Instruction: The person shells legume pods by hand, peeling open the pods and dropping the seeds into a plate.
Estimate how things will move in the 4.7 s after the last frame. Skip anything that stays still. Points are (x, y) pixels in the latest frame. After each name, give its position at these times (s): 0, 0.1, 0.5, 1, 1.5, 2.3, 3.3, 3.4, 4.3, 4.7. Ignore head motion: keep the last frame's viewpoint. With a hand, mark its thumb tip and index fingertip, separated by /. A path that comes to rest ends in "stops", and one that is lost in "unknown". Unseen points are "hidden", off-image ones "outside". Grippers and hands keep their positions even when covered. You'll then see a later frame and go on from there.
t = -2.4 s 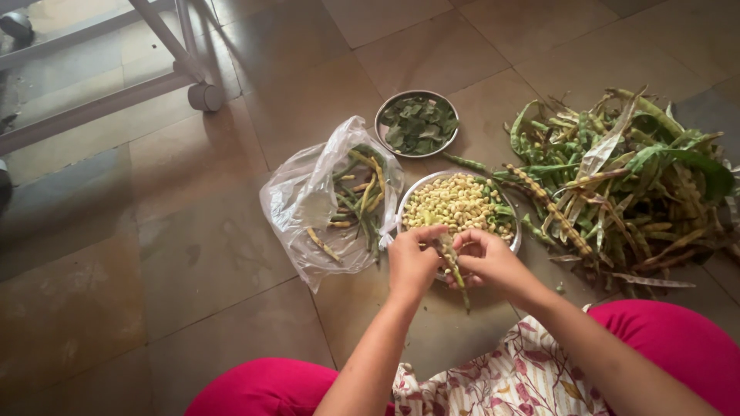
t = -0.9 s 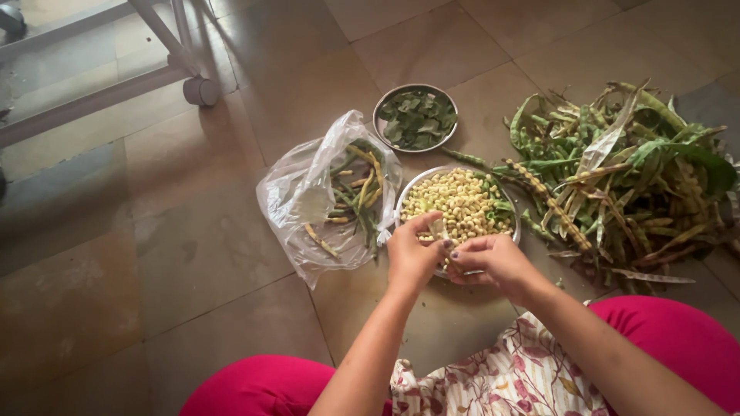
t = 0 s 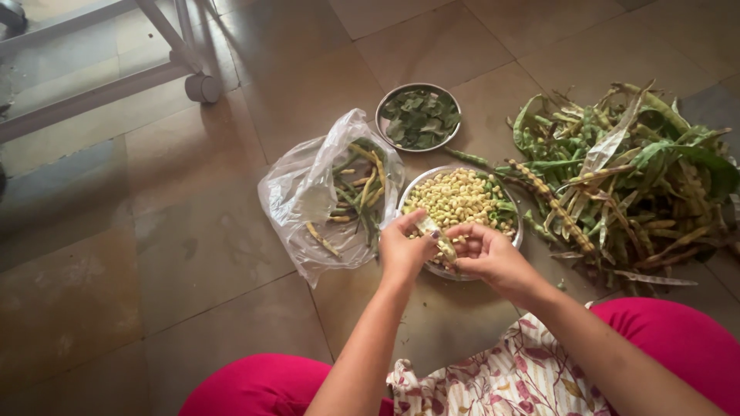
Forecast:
green bean pod: (442, 242) (442, 243) (444, 242) (446, 244) (451, 246) (457, 246) (461, 250) stops
left hand: (435, 236)/(425, 212) (436, 234)/(425, 212) (438, 235)/(426, 212) (436, 239)/(428, 222) (443, 234)/(428, 214) (447, 238)/(437, 219) (451, 243)/(443, 217) (452, 243)/(443, 218) (450, 241)/(437, 215) (456, 245)/(446, 217)
right hand: (456, 262)/(447, 239) (456, 261)/(447, 239) (455, 252)/(454, 239) (456, 252)/(447, 241) (467, 239)/(459, 233) (463, 243)/(463, 242) (468, 233)/(470, 235) (470, 231)/(469, 238) (535, 208)/(539, 218) (474, 255)/(472, 240)

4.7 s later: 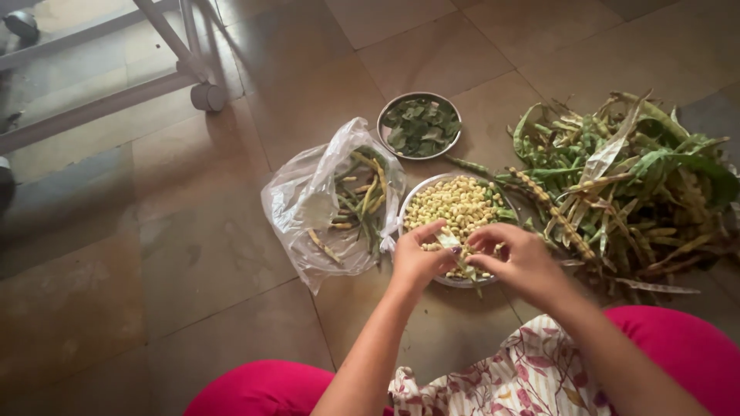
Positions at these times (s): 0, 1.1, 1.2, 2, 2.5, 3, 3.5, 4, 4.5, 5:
green bean pod: (460, 257) (468, 262) (468, 262) (464, 258) (461, 253) (465, 258) (477, 245) (602, 215) stops
left hand: (455, 250)/(445, 221) (466, 269)/(466, 226) (465, 270)/(466, 225) (458, 266)/(451, 223) (457, 264)/(448, 225) (460, 267)/(450, 225) (470, 268)/(481, 233) (358, 248)/(361, 235) (327, 257)/(321, 253) (299, 270)/(302, 251)
right hand: (473, 259)/(472, 245) (483, 232)/(476, 227) (481, 233)/(474, 231) (481, 228)/(477, 219) (465, 266)/(464, 258) (473, 249)/(468, 243) (489, 242)/(490, 229) (651, 210)/(637, 203) (605, 208)/(596, 209) (581, 207)/(576, 200)

